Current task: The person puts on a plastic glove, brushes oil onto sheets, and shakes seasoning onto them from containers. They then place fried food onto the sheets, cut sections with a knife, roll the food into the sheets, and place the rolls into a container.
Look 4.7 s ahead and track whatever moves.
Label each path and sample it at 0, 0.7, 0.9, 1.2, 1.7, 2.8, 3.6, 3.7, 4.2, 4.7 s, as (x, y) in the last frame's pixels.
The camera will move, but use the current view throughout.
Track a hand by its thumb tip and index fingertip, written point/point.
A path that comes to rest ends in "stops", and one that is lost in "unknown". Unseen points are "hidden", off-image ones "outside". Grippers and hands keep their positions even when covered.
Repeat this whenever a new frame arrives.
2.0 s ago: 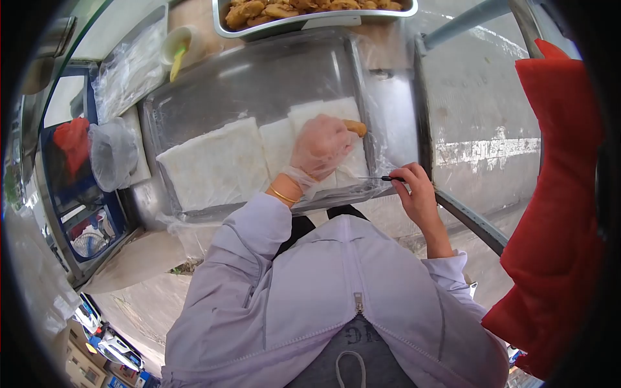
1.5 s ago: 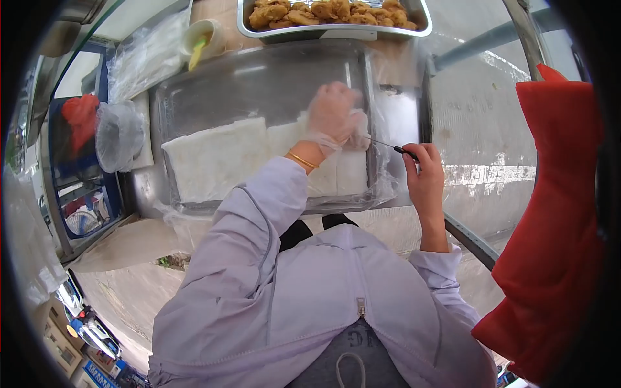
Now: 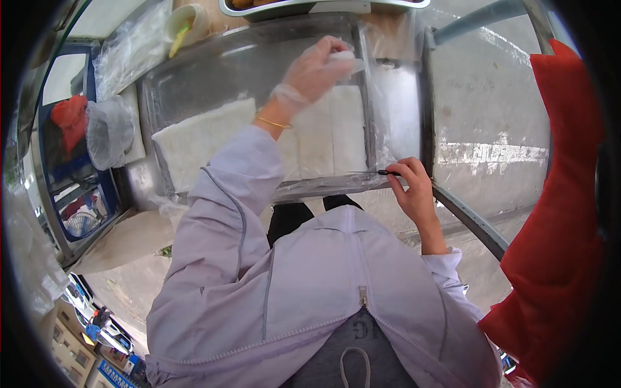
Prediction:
small black-handled knife: (378, 172) (380, 167) (402, 139) (390, 128) (391, 110) (393, 110) outside (347, 7) (358, 165) (349, 166)
golden fried food piece: hidden hidden hidden hidden hidden hidden outside outside (314, 54) (314, 127)
white rice sheet wrap: (342, 59) (347, 120) (357, 122) (355, 118) (350, 102) (92, 141) hidden hidden hidden hidden
left hand: (352, 70)/(348, 53) (348, 167)/(348, 161) (358, 129)/(351, 117) (359, 126)/(354, 113) (353, 129)/(346, 109) (89, 138)/(85, 136) (156, 121)/(135, 112) (193, 108)/(193, 93) (318, 128)/(331, 114) (310, 174)/(312, 168)
right hand: (393, 176)/(393, 169) (393, 171)/(392, 164) (414, 149)/(414, 142) (402, 135)/(403, 127) (402, 119)/(404, 113) (404, 116)/(403, 110) outside (361, 15)/(360, 9) (372, 168)/(370, 161) (361, 170)/(360, 164)

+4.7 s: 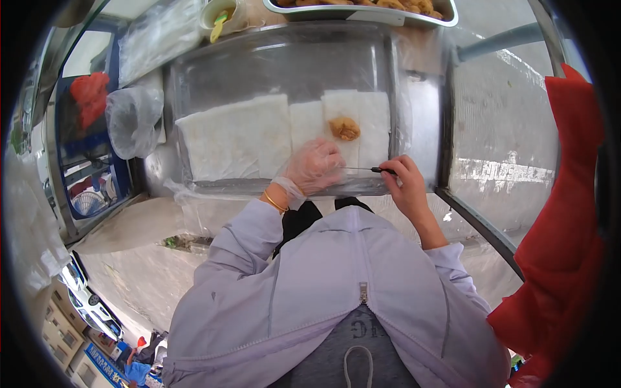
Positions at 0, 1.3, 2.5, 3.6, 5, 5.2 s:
small black-handled knife: (374, 169) (387, 120) (364, 170) (387, 115) (424, 33) (398, 60)
white rice sheet wrap: (343, 145) (348, 110) (345, 134) (347, 103) hidden hidden
left hand: (336, 173)/(339, 167) (349, 127)/(351, 109) (350, 142)/(355, 126) (349, 107)/(341, 88) (128, 116)/(114, 114) (175, 114)/(165, 102)
right hand: (385, 173)/(385, 167) (400, 127)/(401, 120) (377, 173)/(376, 167) (400, 123)/(400, 116) (439, 43)/(439, 35) (425, 5)/(427, 4)

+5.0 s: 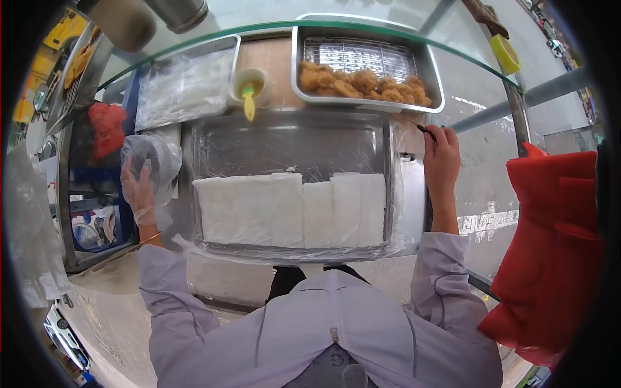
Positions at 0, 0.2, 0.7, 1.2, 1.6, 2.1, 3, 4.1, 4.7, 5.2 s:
small black-handled knife: (419, 127) (398, 152) (341, 213) (346, 243) (347, 234) (360, 207) (370, 234) (386, 227) (375, 239) (370, 243)
white rice sheet wrap: (317, 213) (317, 213) (317, 213) (317, 213) (317, 213) (329, 209) (320, 162) (349, 203) stops
left hand: (150, 165)/(134, 158) (204, 178)/(194, 163) (316, 205)/(323, 197) (320, 218)/(335, 208) (313, 230)/(313, 226) (324, 218)/(326, 202) (321, 165)/(316, 148) (345, 236)/(342, 230) (346, 196)/(355, 185) (351, 204)/(362, 190)
right hand: (430, 135)/(430, 128) (421, 99)/(422, 97) (353, 216)/(351, 210) (357, 247)/(356, 241) (358, 238)/(357, 233) (370, 212)/(370, 207) (380, 238)/(380, 233) (396, 233)/(396, 227) (387, 243)/(387, 237) (379, 247)/(380, 241)

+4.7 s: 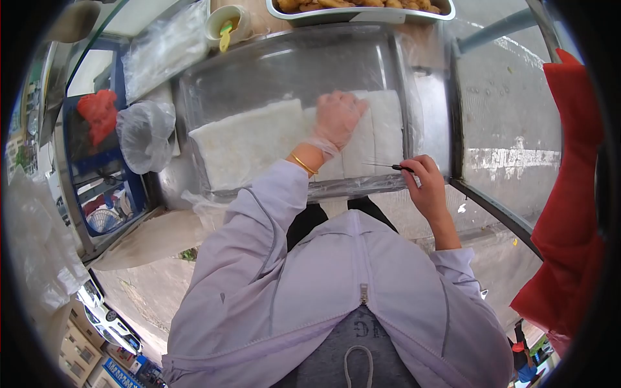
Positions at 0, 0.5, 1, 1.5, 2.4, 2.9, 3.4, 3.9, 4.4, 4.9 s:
small black-handled knife: (393, 167) (388, 171) (390, 169) (392, 168) (382, 169) (388, 170) (387, 168) (379, 169) stops
left hand: (354, 118)/(363, 105) (360, 126)/(371, 109) (351, 166)/(352, 163) (349, 162)/(354, 160) (343, 165)/(355, 161) (346, 175)/(355, 160) (337, 172)/(355, 161) stops
right hand: (408, 171)/(407, 164) (400, 175)/(399, 168) (403, 173)/(403, 166) (404, 172)/(404, 165) (394, 174)/(393, 166) (402, 174)/(401, 167) (401, 171)/(401, 164) (391, 173)/(390, 166) stops

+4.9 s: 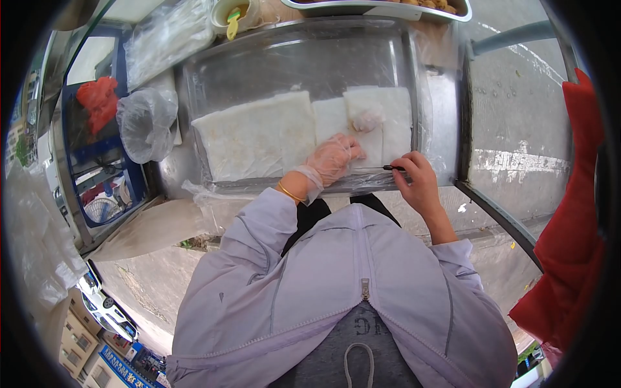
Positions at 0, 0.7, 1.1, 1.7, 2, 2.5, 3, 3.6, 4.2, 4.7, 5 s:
small black-handled knife: (385, 167) (392, 168) (390, 167) (390, 170) (390, 168) (389, 166) (405, 165) (402, 169) (399, 170) stops
left hand: (342, 166)/(363, 158) (352, 164)/(363, 156) (350, 164)/(362, 156) (350, 169)/(362, 157) (351, 169)/(362, 157) (354, 168)/(362, 157) (364, 167)/(363, 157) (359, 174)/(363, 158) stops
right hand: (397, 172)/(397, 165) (404, 172)/(404, 166) (404, 171)/(404, 164) (402, 174)/(403, 168) (401, 173)/(402, 166) (400, 171)/(400, 166) (416, 170)/(416, 164) (414, 173)/(414, 167) stops

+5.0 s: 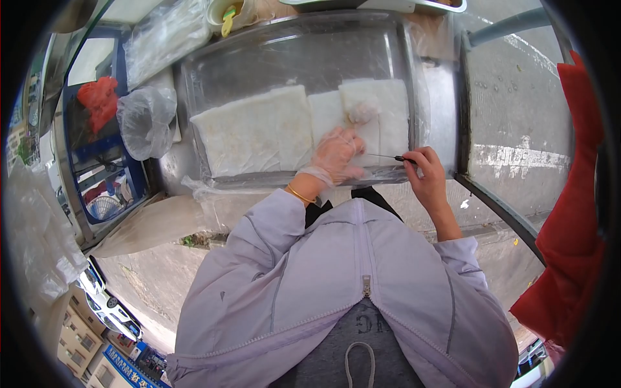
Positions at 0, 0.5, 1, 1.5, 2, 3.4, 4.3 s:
small black-handled knife: (396, 158) (422, 160) (416, 162) (439, 131) (434, 114) (345, 82) (316, 160)
golden fried food piece: hidden hidden hidden hidden hidden (314, 77) (287, 118)
white rice sheet wrap: (362, 113) (377, 112) (400, 121) (405, 105) (400, 101) hidden hidden
left hand: (357, 171)/(360, 151) (376, 122)/(384, 102) (389, 126)/(394, 112) (404, 97)/(398, 89) (397, 99)/(384, 78) (155, 103)/(144, 93) (284, 149)/(280, 142)
right hand: (408, 163)/(408, 157) (433, 166)/(433, 160) (426, 168)/(426, 162) (447, 141)/(448, 136) (445, 122)/(446, 116) (355, 88)/(355, 82) (328, 165)/(327, 159)

